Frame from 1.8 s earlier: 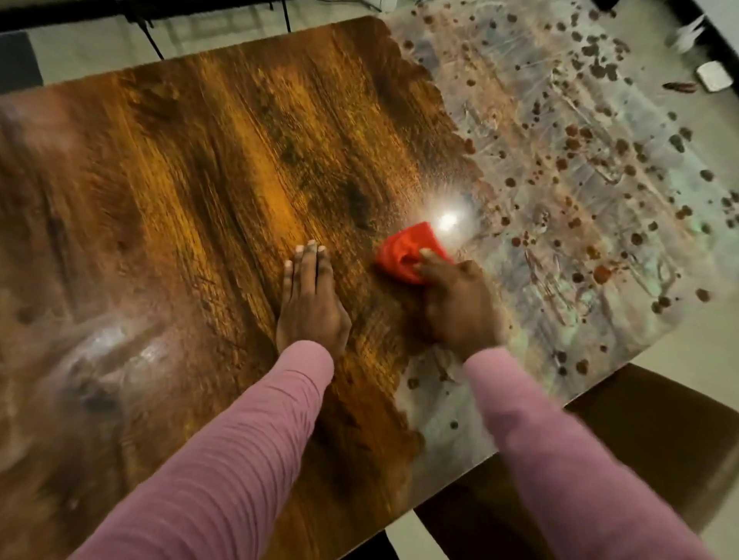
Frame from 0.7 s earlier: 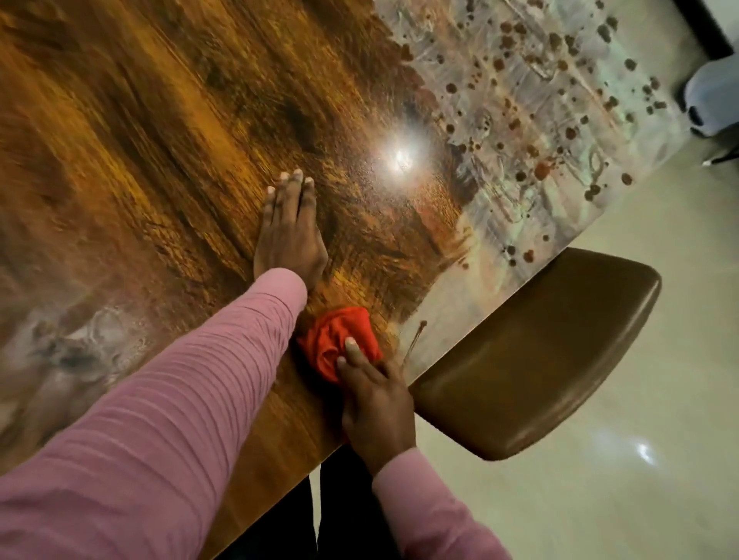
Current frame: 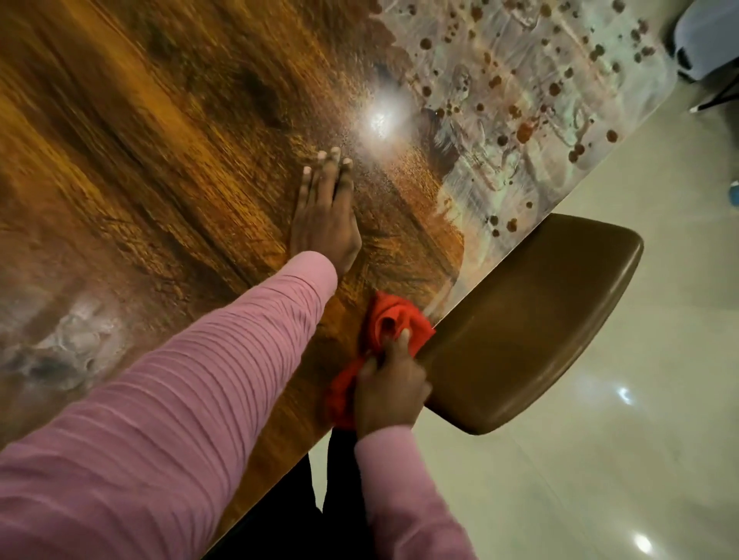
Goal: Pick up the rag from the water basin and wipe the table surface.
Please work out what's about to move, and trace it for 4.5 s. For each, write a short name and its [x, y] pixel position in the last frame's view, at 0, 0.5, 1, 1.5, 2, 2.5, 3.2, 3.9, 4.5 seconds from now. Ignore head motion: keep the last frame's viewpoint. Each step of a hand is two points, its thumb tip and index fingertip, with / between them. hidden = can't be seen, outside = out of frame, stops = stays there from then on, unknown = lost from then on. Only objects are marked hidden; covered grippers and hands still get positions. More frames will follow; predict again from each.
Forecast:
red rag: [390, 331] [356, 378] [528, 206] [526, 190] [456, 195] [431, 180] [438, 206] [444, 50] outside
left hand: [342, 204]/[341, 160] [345, 208]/[342, 160] [345, 204]/[337, 159] [353, 199]/[332, 160] [377, 187]/[348, 160] [375, 190]/[344, 159] [385, 194]/[360, 155] [371, 182]/[340, 157] [347, 57]/[311, 24]
right hand: [381, 353]/[399, 329] [334, 413]/[342, 389] [533, 218]/[534, 211] [536, 212]/[524, 199] [485, 214]/[460, 193] [453, 213]/[436, 196] [467, 240]/[444, 224] [458, 68]/[441, 49] [452, 16]/outside

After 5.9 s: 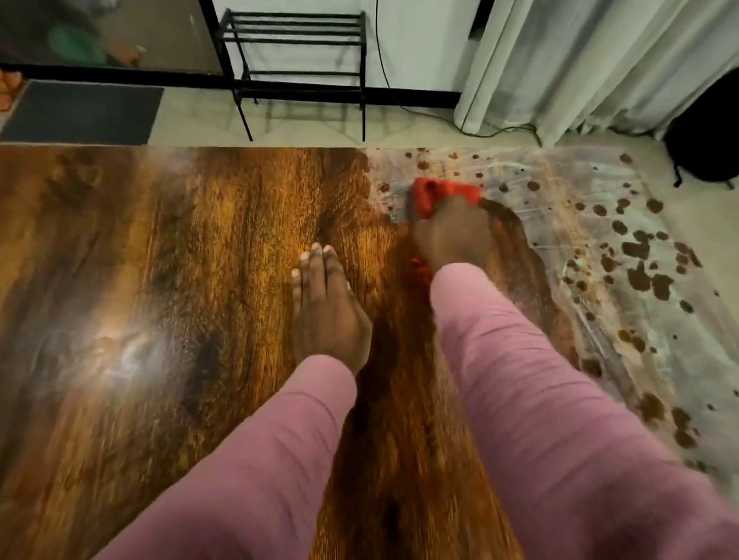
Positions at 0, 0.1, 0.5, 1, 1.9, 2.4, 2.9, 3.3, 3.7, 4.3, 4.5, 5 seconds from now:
red rag: [439, 201] [361, 198] [481, 164] [444, 146] [550, 151] [589, 152] [553, 186] [508, 220] [626, 250] [619, 317] [554, 374] [571, 482]
left hand: [339, 280]/[320, 239] [344, 271]/[325, 227] [356, 273]/[336, 229] [353, 274]/[335, 231] [364, 267]/[352, 241] [484, 256]/[473, 225] [484, 261]/[475, 229] [496, 263]/[478, 225] [495, 366]/[483, 311] [500, 363]/[484, 312] [496, 371]/[484, 315] [500, 440]/[490, 373]
right hand: [427, 216]/[435, 218] [363, 229]/[364, 211] [466, 170]/[476, 188] [450, 167]/[455, 160] [549, 171]/[551, 168] [598, 171]/[594, 169] [559, 212]/[553, 193] [518, 262]/[503, 229] [626, 284]/[614, 261] [626, 359]/[621, 312] [579, 433]/[545, 385] [574, 556]/[554, 503]

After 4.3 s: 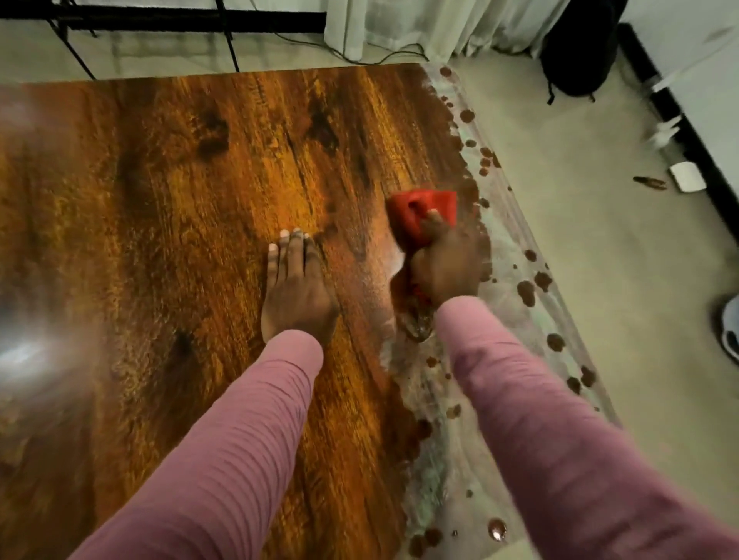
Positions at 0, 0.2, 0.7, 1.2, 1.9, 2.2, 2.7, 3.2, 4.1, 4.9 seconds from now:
red rag: [419, 218] [359, 275] [370, 356] [383, 428] [429, 555] [420, 532] [562, 457] [614, 411] [586, 342] [480, 315]
left hand: [315, 275]/[300, 232] [315, 282]/[302, 234] [317, 338]/[306, 285] [316, 439]/[310, 376] [311, 435]/[308, 375] [319, 439]/[315, 376] [350, 435]/[343, 381] [470, 413]/[440, 364] [460, 403]/[440, 360] [464, 412]/[438, 364]
right hand: [426, 253]/[422, 214] [379, 318]/[354, 286] [371, 408]/[359, 375] [392, 498]/[375, 447] outside outside/[414, 559] [554, 493]/[554, 443] [612, 448]/[607, 405] [601, 379]/[591, 339] [494, 359]/[473, 326]

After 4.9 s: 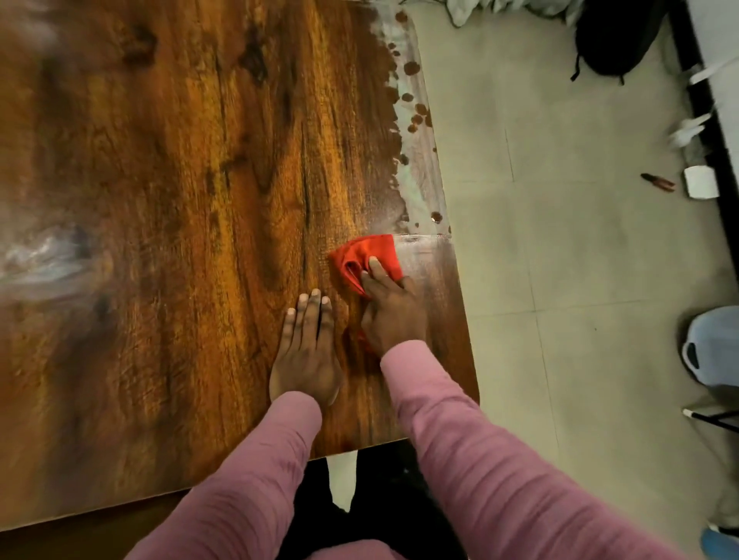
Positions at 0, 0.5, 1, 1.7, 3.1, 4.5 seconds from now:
red rag: [366, 262] [365, 244] [373, 214] [401, 161] [368, 53] [391, 4]
left hand: [327, 342]/[319, 299] [327, 340]/[320, 297] [354, 240]/[333, 207] [346, 159]/[326, 127] [356, 168]/[339, 112] [356, 153]/[347, 105]
right hand: [370, 303]/[359, 271] [378, 281]/[363, 252] [376, 252]/[364, 223] [401, 194]/[399, 169] [373, 84]/[363, 64] [400, 37]/[389, 13]

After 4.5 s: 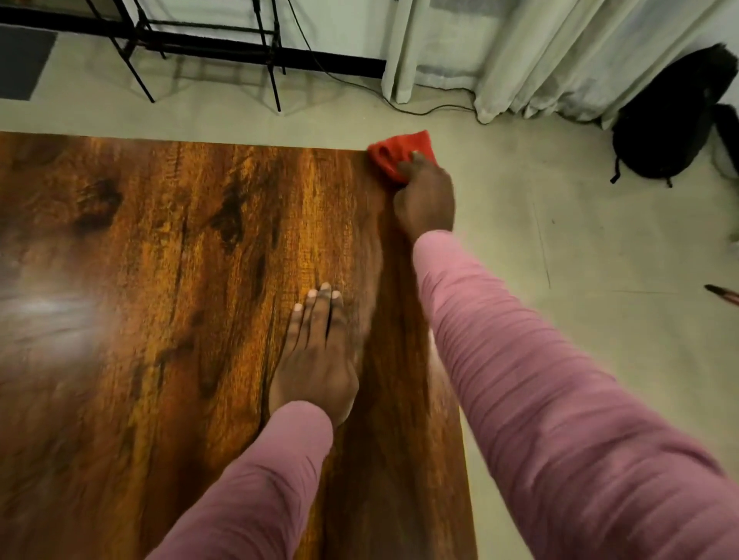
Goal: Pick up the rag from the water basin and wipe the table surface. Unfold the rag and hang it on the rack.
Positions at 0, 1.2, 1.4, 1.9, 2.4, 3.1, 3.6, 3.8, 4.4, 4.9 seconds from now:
red rag: [401, 156] [458, 495] outside outside outside outside outside outside outside [644, 86]
left hand: [338, 342]/[329, 287] [369, 546]/[383, 470] outside/[384, 540] outside outside outside outside outside [732, 277]/[726, 201] [610, 82]/[596, 68]
right hand: [411, 190]/[399, 162] outside/[464, 503] outside outside outside outside outside outside outside [664, 61]/[652, 36]

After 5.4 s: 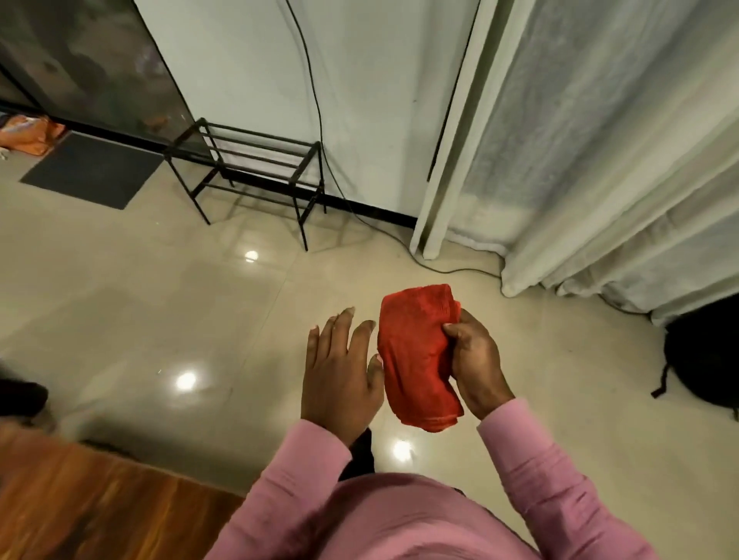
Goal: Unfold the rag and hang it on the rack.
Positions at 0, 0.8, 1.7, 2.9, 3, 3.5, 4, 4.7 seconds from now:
red rag: [418, 357] [248, 165] [201, 164] [214, 217] [211, 216] [218, 209] [228, 210] [229, 203]
left hand: [373, 357]/[368, 322] [209, 173]/[208, 154] [184, 179]/[193, 175] [219, 197]/[224, 201] [218, 197]/[223, 202] [218, 187]/[219, 195] [215, 194]/[215, 192] [202, 185]/[205, 185]
right hand: [442, 327]/[423, 311] [264, 149]/[253, 140] [217, 165]/[211, 153] [220, 196]/[223, 198] [217, 201]/[221, 201] [220, 196]/[226, 194] [248, 211]/[253, 214] [262, 202]/[264, 198]

